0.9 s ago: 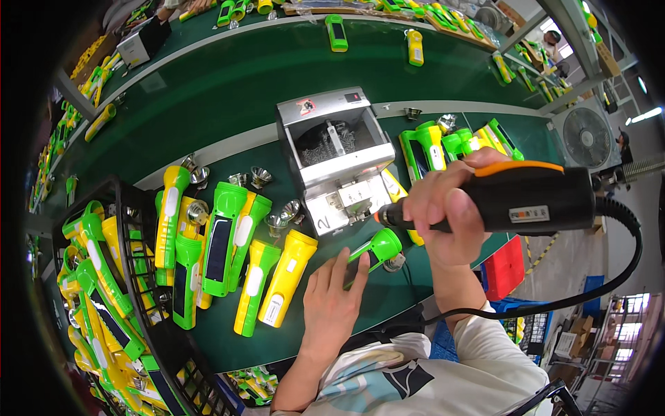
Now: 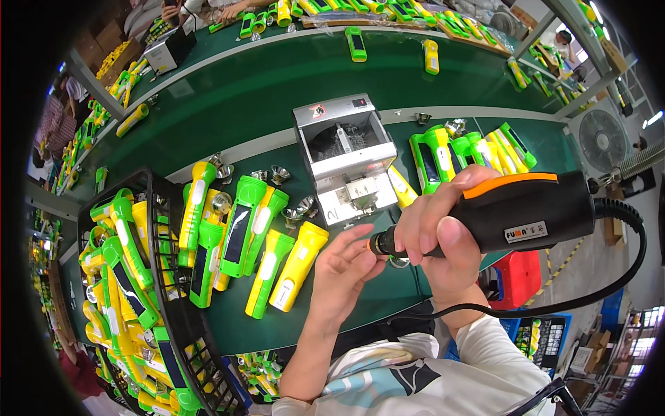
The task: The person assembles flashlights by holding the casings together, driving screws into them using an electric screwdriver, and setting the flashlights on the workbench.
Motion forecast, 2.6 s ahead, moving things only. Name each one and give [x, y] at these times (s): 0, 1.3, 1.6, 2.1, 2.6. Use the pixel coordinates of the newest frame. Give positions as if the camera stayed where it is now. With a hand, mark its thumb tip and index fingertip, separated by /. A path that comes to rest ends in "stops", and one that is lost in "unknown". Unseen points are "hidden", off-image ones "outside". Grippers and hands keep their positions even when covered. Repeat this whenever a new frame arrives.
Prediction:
black and orange electric screwdriver: [504, 215] [514, 240] [514, 235] [521, 209] [492, 182]
left hand: [374, 258]/[368, 224] [369, 259]/[381, 242] [369, 263]/[382, 243] [321, 157]/[324, 138] [351, 277]/[353, 265]
right hand: [448, 223]/[456, 168] [455, 259]/[472, 198] [461, 252]/[472, 192] [477, 216]/[484, 168] [433, 187]/[446, 137]

